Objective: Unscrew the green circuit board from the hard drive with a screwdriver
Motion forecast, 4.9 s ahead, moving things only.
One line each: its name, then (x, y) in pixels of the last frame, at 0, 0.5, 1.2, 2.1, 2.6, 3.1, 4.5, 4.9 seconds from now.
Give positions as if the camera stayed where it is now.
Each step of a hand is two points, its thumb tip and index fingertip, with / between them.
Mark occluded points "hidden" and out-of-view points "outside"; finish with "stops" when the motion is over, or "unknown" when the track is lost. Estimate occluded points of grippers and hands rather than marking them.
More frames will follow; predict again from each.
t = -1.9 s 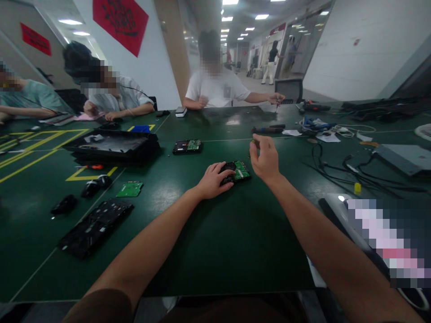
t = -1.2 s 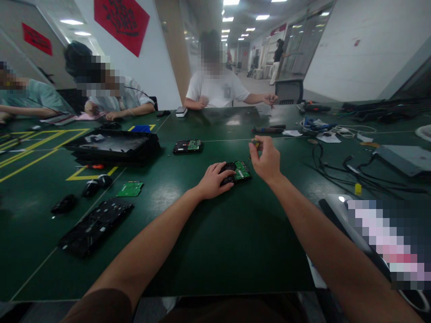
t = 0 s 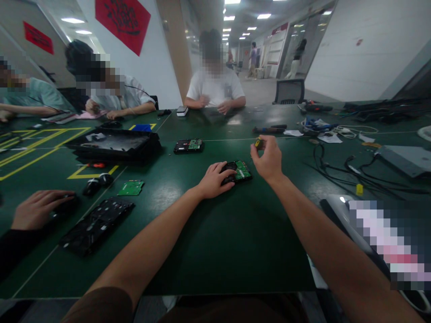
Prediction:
yellow and black screwdriver: (257, 145) (257, 147) (252, 149) (257, 154) stops
right hand: (252, 147)/(257, 137) (250, 148)/(255, 137) (255, 142)/(255, 139) (258, 136)/(254, 146) (252, 140)/(248, 151) (257, 135)/(251, 151) (259, 133)/(250, 150) (261, 133)/(250, 148)

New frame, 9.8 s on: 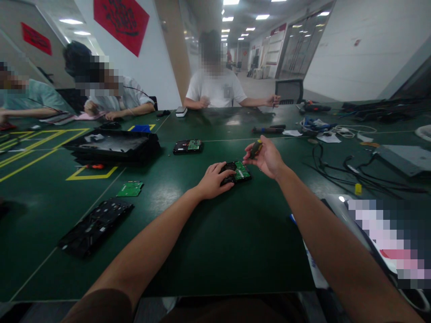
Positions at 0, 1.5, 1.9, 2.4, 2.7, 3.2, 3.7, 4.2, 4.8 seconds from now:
right hand: (261, 133)/(251, 148) (257, 135)/(250, 149) (259, 134)/(249, 150) (253, 138)/(249, 147) (261, 133)/(250, 148) (256, 136)/(250, 148) (257, 135)/(251, 147) (254, 138)/(250, 148) (252, 140)/(249, 148)

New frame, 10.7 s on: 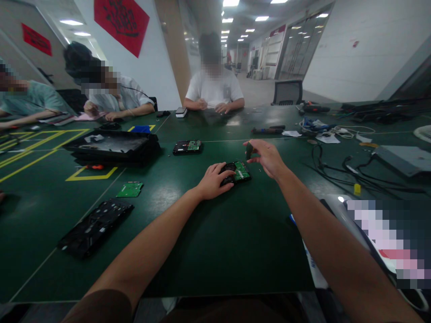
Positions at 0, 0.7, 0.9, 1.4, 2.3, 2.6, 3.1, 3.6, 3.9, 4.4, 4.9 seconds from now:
yellow and black screwdriver: (249, 152) (252, 154) (252, 153) (270, 156) (263, 166) (263, 165) (260, 161) (254, 164) stops
black hard drive with green circuit board: (234, 173) (234, 173) (235, 173) (234, 173) (234, 173) (234, 174) (232, 181) stops
left hand: (232, 185)/(235, 174) (232, 185)/(235, 174) (232, 185)/(235, 174) (231, 185)/(234, 172) (233, 184)/(232, 169) (236, 186)/(231, 169) (225, 169)/(219, 160) (223, 171)/(225, 162) (223, 171)/(229, 166) (223, 172)/(230, 169) (223, 172)/(230, 170)
right hand: (251, 141)/(247, 145) (251, 140)/(252, 145) (251, 139)/(253, 144) (265, 135)/(268, 144) (258, 171)/(262, 170) (259, 169)/(260, 169) (255, 164)/(258, 165) (248, 167)/(248, 167) stops

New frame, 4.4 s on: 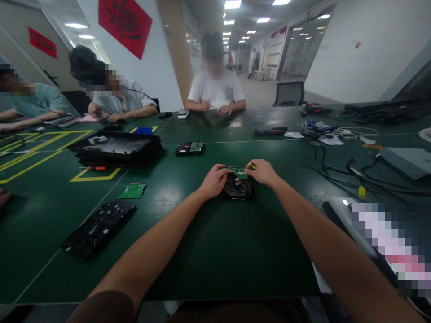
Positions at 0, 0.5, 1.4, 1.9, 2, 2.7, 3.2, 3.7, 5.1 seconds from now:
yellow and black screwdriver: (253, 167) (256, 165) (259, 148) (259, 147) (259, 147) (251, 151) (249, 152) (257, 148) (256, 147)
right hand: (247, 170)/(247, 170) (249, 167)/(249, 168) (253, 145)/(256, 144) (251, 146)/(254, 144) (251, 146)/(254, 144) (247, 152)/(245, 144) (247, 154)/(242, 144) (252, 150)/(255, 140) (253, 152)/(255, 140)

